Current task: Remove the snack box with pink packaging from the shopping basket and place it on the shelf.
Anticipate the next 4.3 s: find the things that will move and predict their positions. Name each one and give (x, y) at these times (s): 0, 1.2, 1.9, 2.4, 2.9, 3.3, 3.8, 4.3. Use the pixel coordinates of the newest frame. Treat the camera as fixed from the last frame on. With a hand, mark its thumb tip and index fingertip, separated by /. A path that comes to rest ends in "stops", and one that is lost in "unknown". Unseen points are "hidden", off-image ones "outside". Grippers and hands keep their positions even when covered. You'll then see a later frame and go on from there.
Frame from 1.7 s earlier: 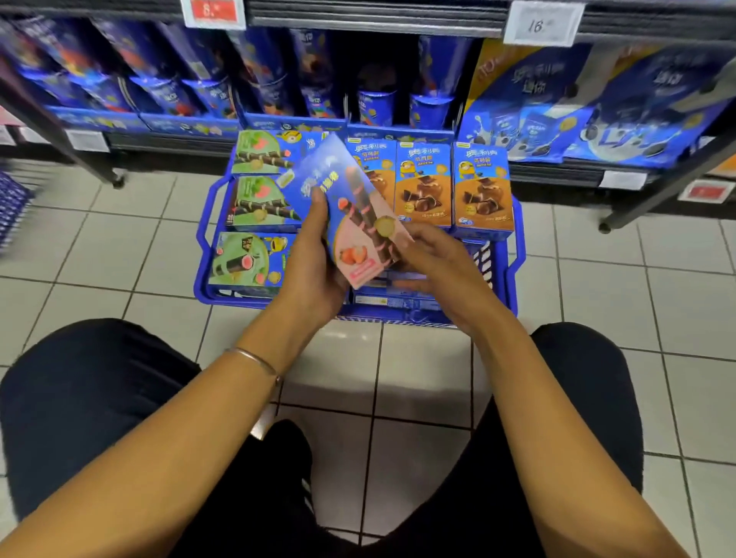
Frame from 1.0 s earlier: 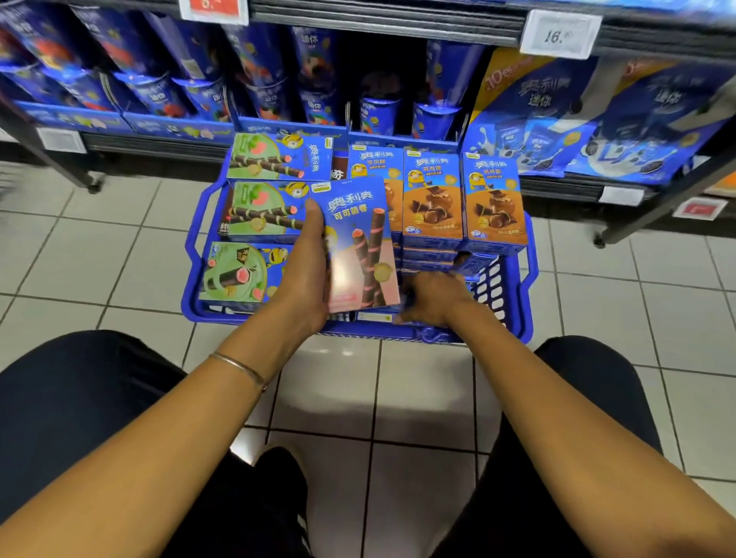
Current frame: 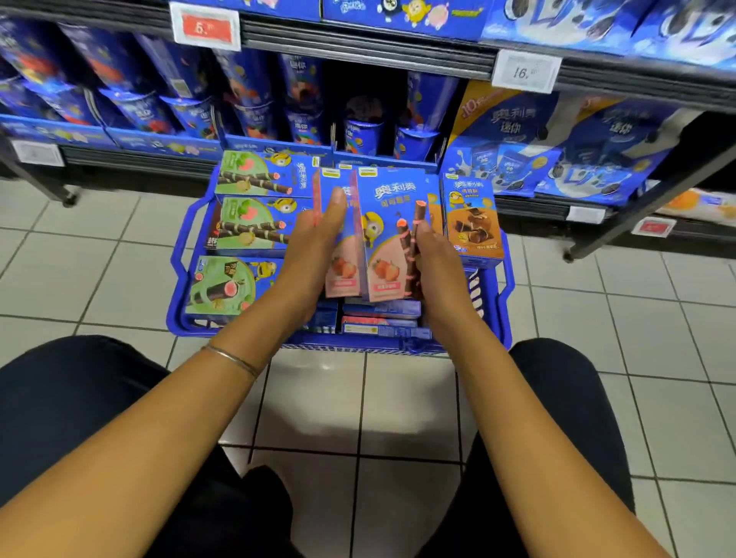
pink strawberry wafer roll box: (342, 239) (381, 233) hidden hidden hidden hidden hidden hidden
pink strawberry wafer roll box: (393, 234) (342, 214) (353, 210) (329, 192) (334, 210) hidden hidden hidden
pink strawberry wafer roll box: hidden (363, 306) (382, 306) (432, 239) (390, 206) (363, 212) (367, 211) (372, 213)
pink swirl wafer roll box: hidden hidden hidden (431, 321) (431, 321) (431, 321) (440, 317) (435, 305)
left hand: (342, 180)/(356, 208) (345, 199)/(341, 207) (344, 184)/(355, 212) (301, 165)/(333, 175) (331, 174)/(350, 196) (309, 170)/(363, 193) (347, 183)/(373, 193) (351, 187)/(359, 200)
right hand: (418, 220)/(399, 245) (372, 332)/(377, 320) (387, 282)/(390, 296) (457, 222)/(436, 232) (413, 203)/(408, 218) (388, 200)/(377, 215) (431, 290)/(442, 298) (437, 295)/(451, 289)

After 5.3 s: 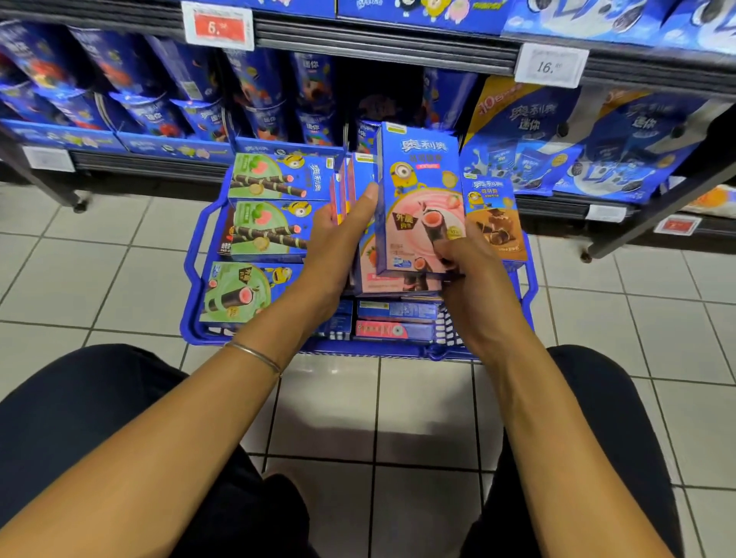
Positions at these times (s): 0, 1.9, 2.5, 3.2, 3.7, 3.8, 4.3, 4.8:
pink swirl wafer roll box: (421, 201) (379, 198) (305, 99) hidden hidden hidden hidden hidden
pink strawberry wafer roll box: (397, 311) hidden (423, 236) hidden hidden hidden hidden hidden
left hand: (379, 184)/(365, 199) (359, 189)/(364, 201) (271, 115)/(323, 127) unknown
right hand: (433, 244)/(421, 218) (395, 311)/(397, 296) (467, 226)/(464, 212) unknown

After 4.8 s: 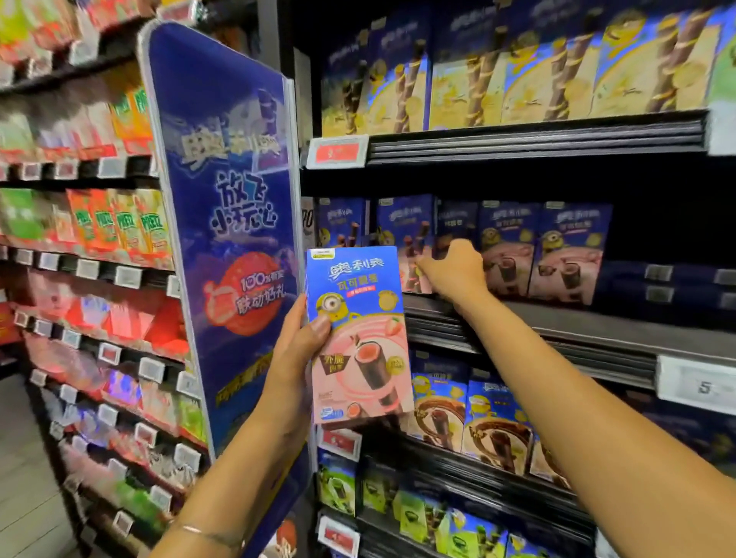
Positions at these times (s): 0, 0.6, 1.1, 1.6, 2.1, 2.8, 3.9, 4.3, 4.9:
pink strawberry wafer roll box: hidden hidden hidden hidden hidden hidden hidden (400, 269) (419, 266)
pink strawberry wafer roll box: hidden hidden hidden (382, 301) (377, 275) (378, 280) (433, 273) (544, 243) (518, 252)
pink swirl wafer roll box: (359, 334) (339, 290) (354, 273) (437, 255) (458, 252) (444, 247) (460, 250) (471, 252) (471, 252)
pink strawberry wafer roll box: (405, 239) (393, 212) (392, 216) stops
left hand: (329, 325)/(339, 299) (331, 274)/(350, 269) (343, 262)/(367, 261) (359, 259)/(368, 263) (354, 236)/(362, 242) (356, 241)/(365, 250) (384, 227)/(404, 249) (387, 242)/(397, 263) (407, 233)/(411, 254)
right hand: (416, 259)/(438, 262) (406, 259)/(422, 260) (380, 268)/(391, 260) (462, 256)/(454, 259) (470, 255)/(497, 256) (463, 260)/(472, 256) (446, 280)/(455, 276) (546, 253)/(560, 255) (537, 264)/(551, 264)

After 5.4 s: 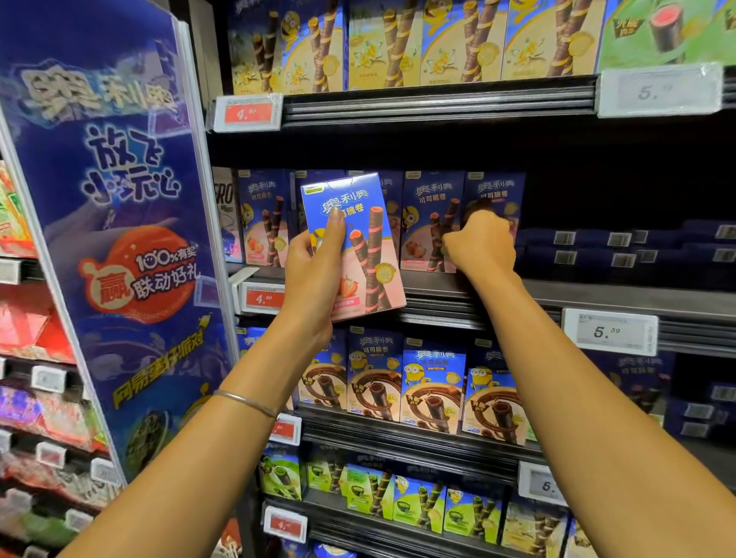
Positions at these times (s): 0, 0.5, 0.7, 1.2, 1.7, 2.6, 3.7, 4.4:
pink strawberry wafer roll box: hidden hidden (374, 231) (352, 226) (351, 229) (346, 234) (334, 221) (323, 218)
pink strawberry wafer roll box: (354, 245) (384, 231) (423, 220) (505, 226) (494, 224) (496, 213) (501, 231) (501, 231)
left hand: (338, 214)/(345, 234) (370, 188)/(369, 214) (364, 188)/(368, 206) (336, 208)/(322, 206) (334, 209)/(321, 207) (332, 215)/(321, 214) (290, 242)/(237, 211) (299, 240)/(240, 211)
right hand: (453, 233)/(463, 232) (396, 231)/(414, 225) (439, 228)/(451, 221) (516, 229)/(538, 228) (508, 239)/(524, 234) (452, 232)/(535, 204) (346, 235)/(370, 220) (346, 233)/(360, 216)

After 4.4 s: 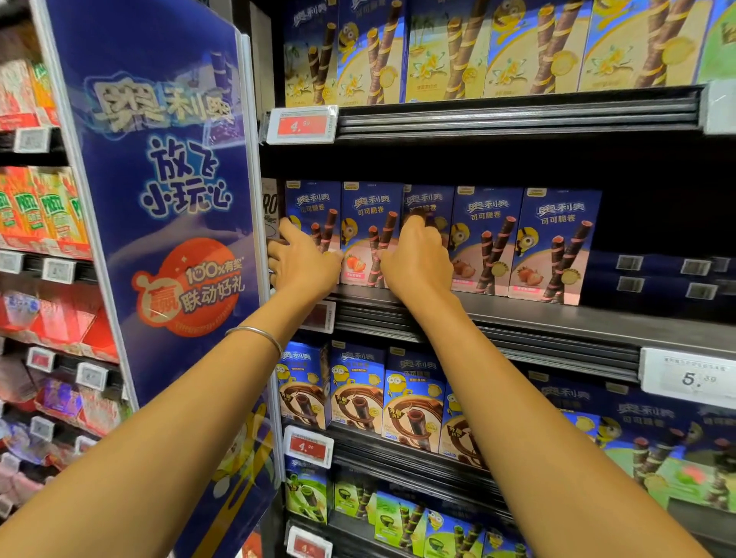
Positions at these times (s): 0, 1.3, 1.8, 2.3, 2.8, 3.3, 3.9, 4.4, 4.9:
left hand: (341, 253)/(283, 222) (431, 461)/(437, 439) outside outside outside outside outside outside outside
right hand: (390, 249)/(406, 232) (677, 482)/(624, 480) outside outside outside outside outside outside outside

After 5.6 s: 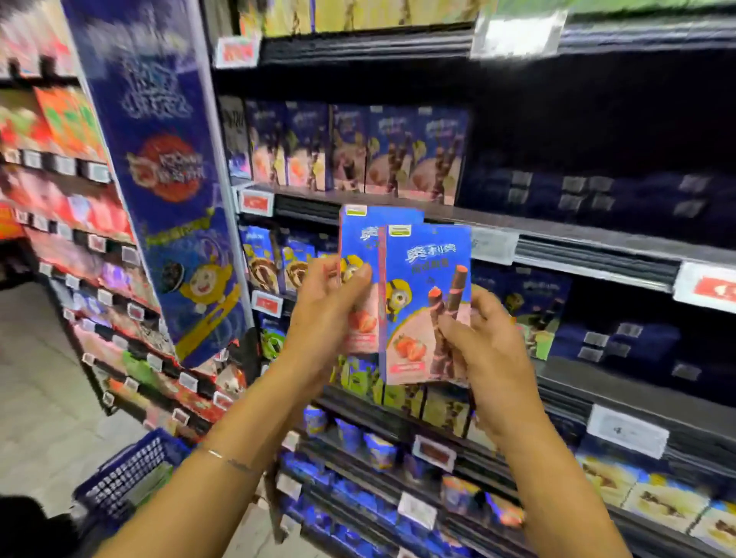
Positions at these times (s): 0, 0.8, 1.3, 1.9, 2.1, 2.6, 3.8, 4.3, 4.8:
pink strawberry wafer roll box: (267, 144) (267, 144) (267, 144) (267, 144) (267, 144) (259, 125) (270, 125) stops
pink strawberry wafer roll box: (366, 270) (291, 140) (285, 141) (344, 133) (398, 139) (399, 154) (407, 153) (412, 154) (418, 154)
pink swirl wafer roll box: (427, 304) (346, 144) (320, 140) (294, 132) (283, 129) stops
left hand: (363, 272)/(357, 272) (279, 134)/(282, 140) (274, 131)/(281, 137) (325, 120)/(336, 126) (330, 131)/(303, 108) (309, 133)/(245, 121) (330, 153)/(262, 126) (339, 154)/(276, 129) (345, 158)/(284, 132)
right hand: (435, 324)/(438, 295) (366, 162)/(391, 157) (351, 160)/(377, 154) (348, 144)/(364, 134) (403, 149)/(416, 144) (403, 160)/(423, 156) (389, 153)/(444, 150) (388, 154)/(465, 143) (385, 164)/(463, 148)

